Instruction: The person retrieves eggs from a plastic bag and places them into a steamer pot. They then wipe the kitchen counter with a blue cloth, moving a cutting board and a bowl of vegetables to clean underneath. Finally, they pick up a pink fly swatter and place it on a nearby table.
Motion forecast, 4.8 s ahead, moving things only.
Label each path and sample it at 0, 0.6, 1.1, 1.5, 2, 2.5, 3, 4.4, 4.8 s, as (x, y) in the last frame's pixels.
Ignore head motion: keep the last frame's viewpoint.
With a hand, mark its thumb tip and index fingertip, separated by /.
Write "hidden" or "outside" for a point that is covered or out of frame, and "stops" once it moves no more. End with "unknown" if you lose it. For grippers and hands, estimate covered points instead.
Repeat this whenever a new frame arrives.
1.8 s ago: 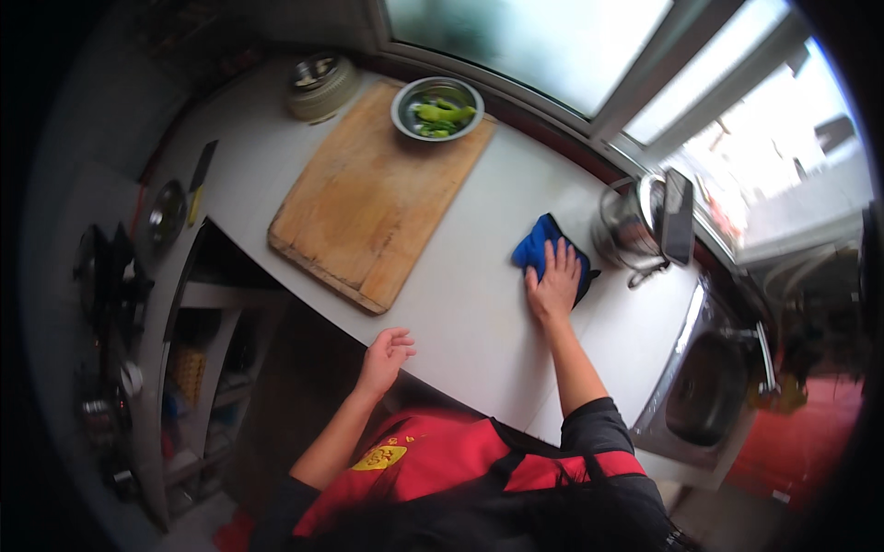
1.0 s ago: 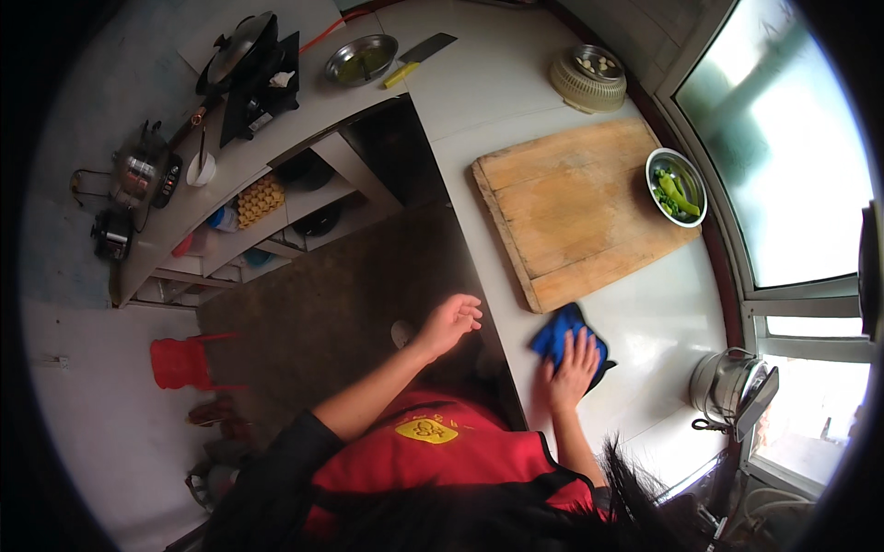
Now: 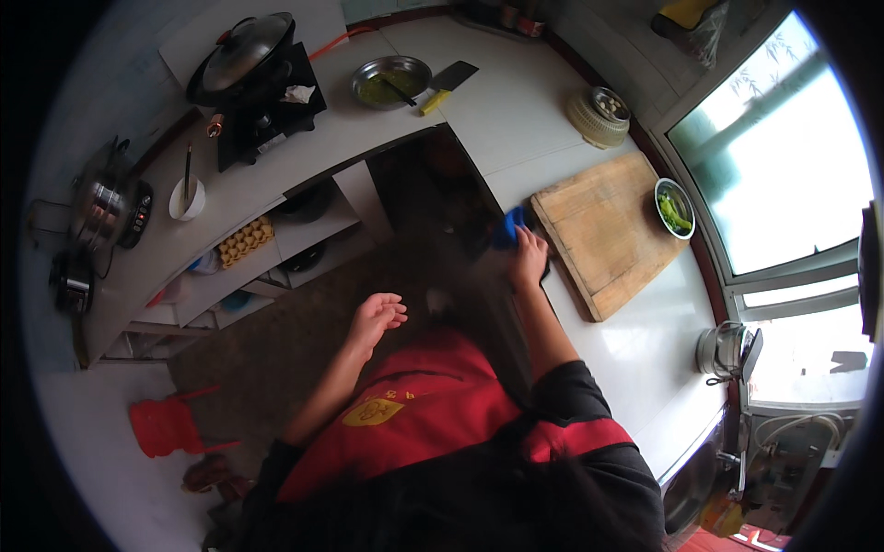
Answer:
blue cloth: (514, 228) (551, 146) (495, 123) (534, 84) (518, 103) (480, 152) (477, 162) (523, 64) (399, 86)
cleaver with yellow handle: (449, 83) (449, 83) (449, 83) (450, 82) (456, 92) (581, 169) (592, 185) hidden (595, 188)
steel bowl of egg mixture with chopsticks: (391, 83) (391, 83) (391, 83) (391, 83) (391, 83) (391, 83) (391, 83) (404, 65) (452, 50)
left hand: (392, 308)/(398, 299) (375, 224)/(380, 215) (431, 153)/(431, 140) (437, 128)/(434, 111) (449, 128)/(444, 114) (545, 193)/(550, 177) (567, 216)/(574, 197) (383, 102)/(389, 105) (425, 76)/(429, 81)
right hand: (516, 248)/(523, 229) (554, 151)/(555, 148) (502, 141)/(501, 121) (529, 93)/(539, 82) (510, 118)/(521, 102) (481, 174)/(490, 150) (470, 185)/(482, 158) (516, 69)/(529, 62) (410, 98)/(414, 83)

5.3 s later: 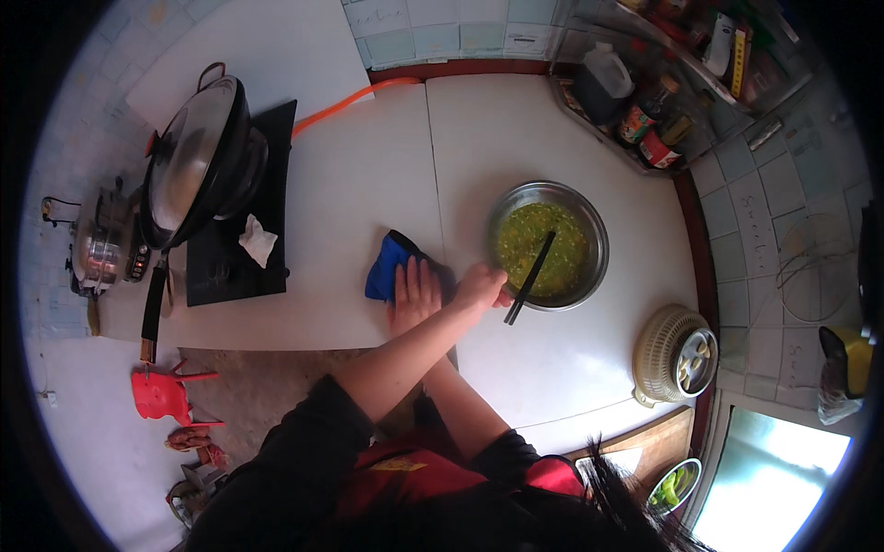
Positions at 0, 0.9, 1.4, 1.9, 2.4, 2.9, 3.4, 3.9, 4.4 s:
blue cloth: (398, 266) (376, 141) (332, 170) (346, 261) (335, 379) (335, 444) (321, 517) outside outside
left hand: (502, 275)/(503, 282) (333, 319)/(326, 308) (331, 319)/(325, 308) (330, 320)/(318, 304) (326, 399)/(307, 377) (333, 464)/(313, 443) (318, 523)/(311, 521) (281, 551)/(288, 539) outside
right hand: (392, 302)/(404, 264) (368, 159)/(380, 132) (331, 196)/(329, 166) (350, 290)/(348, 259) (335, 384)/(336, 373) (337, 435)/(340, 429) (314, 509)/(316, 504) outside outside

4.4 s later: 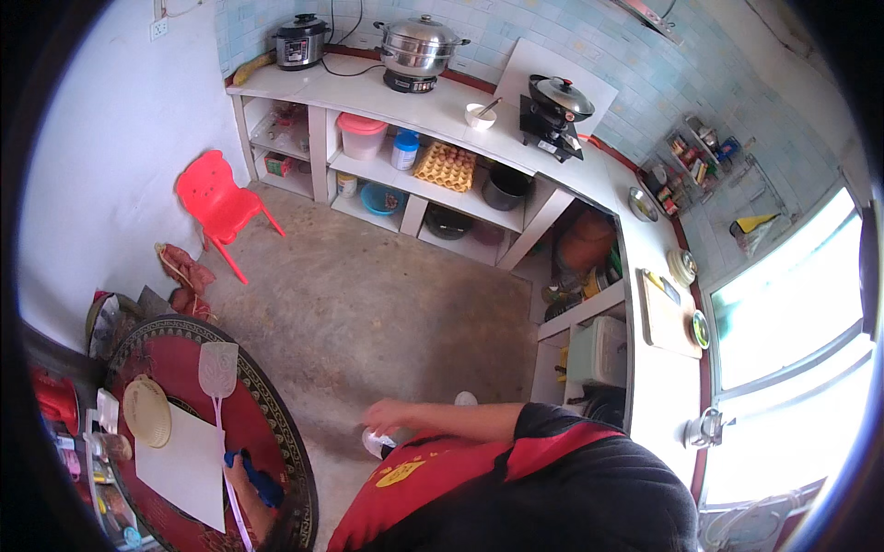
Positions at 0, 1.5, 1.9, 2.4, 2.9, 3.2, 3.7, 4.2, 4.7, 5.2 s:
blue cloth: (257, 480) (339, 441) (479, 369) (586, 362) (599, 340) (562, 311) (555, 220) (510, 199) (518, 221) (532, 206)
pink fly swatter: (221, 439) (323, 350) (545, 326) (649, 364) (664, 355) (663, 311) (640, 218) (660, 184) (676, 194) (690, 202)
left hand: (241, 455)/(236, 454) (343, 410)/(336, 410) (495, 364)/(493, 347) (589, 365)/(600, 349) (606, 345)/(610, 329) (570, 316)/(569, 303) (556, 227)/(560, 216) (516, 204)/(511, 195) (525, 224)/(518, 219) (538, 210)/(535, 203)
right hand: (366, 426)/(369, 429) (486, 378)/(484, 384) (528, 369)/(515, 371) (613, 362)/(597, 356) (631, 363)/(627, 360) (632, 318)/(626, 314) (597, 224)/(594, 224) (648, 204)/(656, 215) (661, 211)/(671, 223) (676, 215)/(691, 231)

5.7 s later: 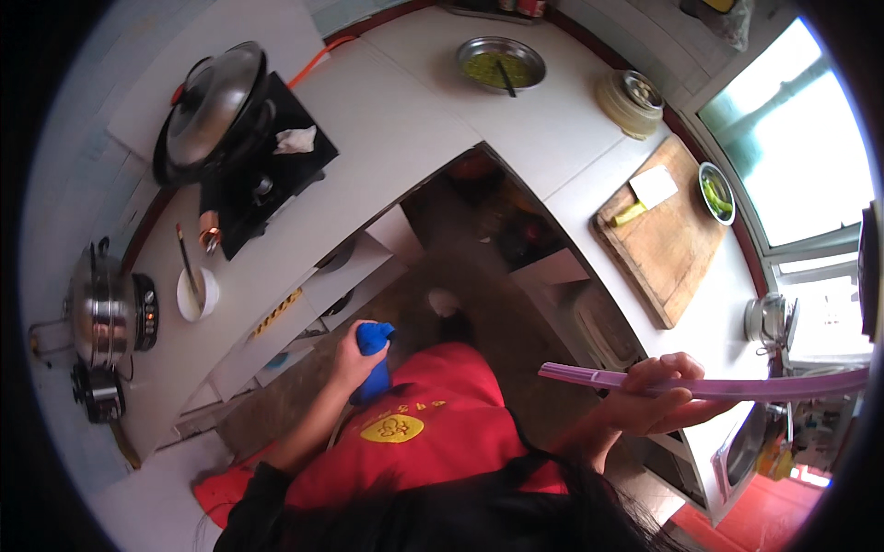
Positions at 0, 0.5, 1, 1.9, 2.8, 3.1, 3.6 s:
blue cloth: (372, 356) (356, 363) (355, 363) (357, 384) (444, 434) (462, 475) (462, 521)
pink fly swatter: (767, 389) (768, 332) (616, 313) (519, 191) (477, 297) (480, 287) (407, 454)
left hand: (388, 346)/(375, 328) (366, 353)/(355, 341) (366, 354)/(351, 342) (358, 368)/(346, 362) (426, 422)/(409, 425) (440, 467)/(431, 469) (439, 527)/(438, 512)
right hand: (692, 388)/(735, 381) (663, 372)/(704, 350) (574, 316)/(589, 286) (534, 258)/(529, 237) (554, 320)/(523, 302) (508, 295)/(510, 303) (463, 495)/(424, 491)

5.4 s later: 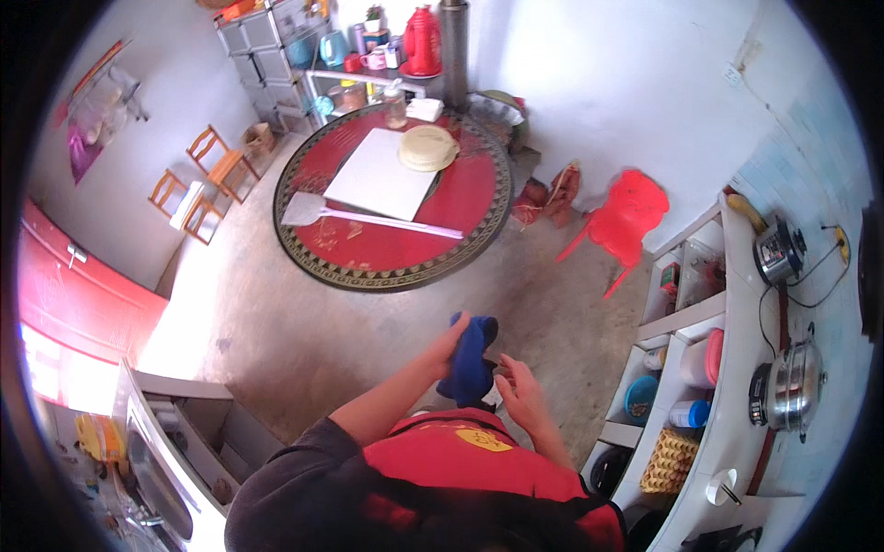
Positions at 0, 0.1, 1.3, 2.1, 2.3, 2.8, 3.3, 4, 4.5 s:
blue cloth: (470, 359) (480, 350) (466, 286) (463, 283) (513, 295) (643, 276) (646, 284) (635, 273) (608, 263)
pink fly swatter: (367, 219) (367, 219) (367, 219) (377, 229) (401, 214) (597, 249) (644, 185) (644, 226) (616, 205)
left hand: (460, 312)/(480, 335) (467, 304)/(490, 325) (458, 249)/(456, 257) (448, 260)/(437, 264) (491, 272)/(476, 272) (641, 266)/(631, 266) (634, 270)/(630, 274) (621, 256)/(616, 259) (596, 240)/(591, 244)
right hand: (500, 383)/(505, 358) (502, 369)/(511, 340) (533, 309)/(526, 309) (489, 232)/(491, 235) (471, 251)/(475, 253) (615, 257)/(611, 258) (668, 212)/(667, 213) (661, 251)/(659, 251) (656, 259)/(654, 260)

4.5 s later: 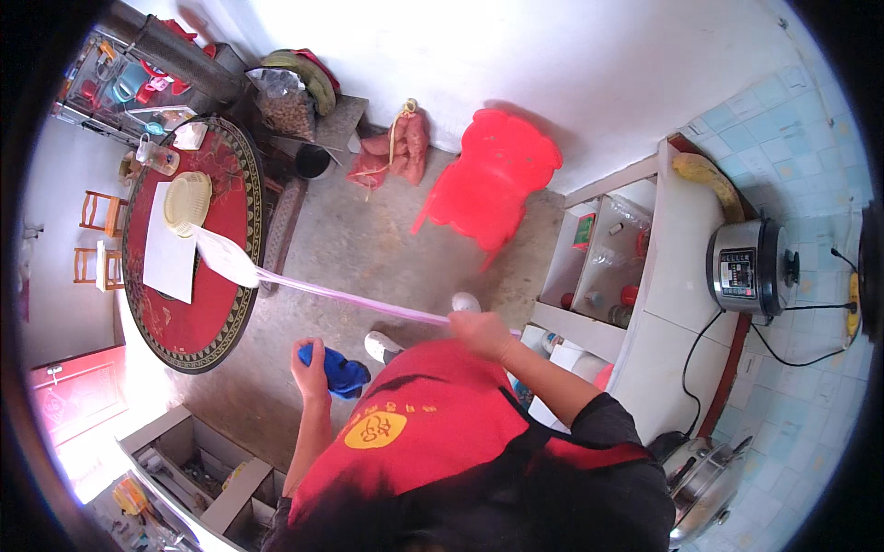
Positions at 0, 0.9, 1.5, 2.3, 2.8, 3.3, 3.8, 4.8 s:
blue cloth: (338, 371) (383, 368) (351, 387) (282, 407) (273, 410) (273, 398) (255, 399) (211, 356)
pink fly swatter: (329, 293) (412, 224) (373, 315) (385, 273) (353, 260) (309, 246) (228, 313) (165, 315)
left hand: (318, 341)/(316, 342) (379, 341)/(372, 343) (342, 360)/(338, 362) (263, 385)/(265, 386) (252, 390)/(255, 391) (250, 379)/(254, 382) (231, 388)/(237, 391) (187, 362)/(194, 352)
right hand: (457, 328)/(458, 325) (496, 321)/(497, 323) (473, 361)/(481, 363) (447, 330)/(445, 341) (422, 313)/(422, 324) (398, 305)/(403, 316) (307, 298)/(315, 286) (214, 364)/(204, 340)

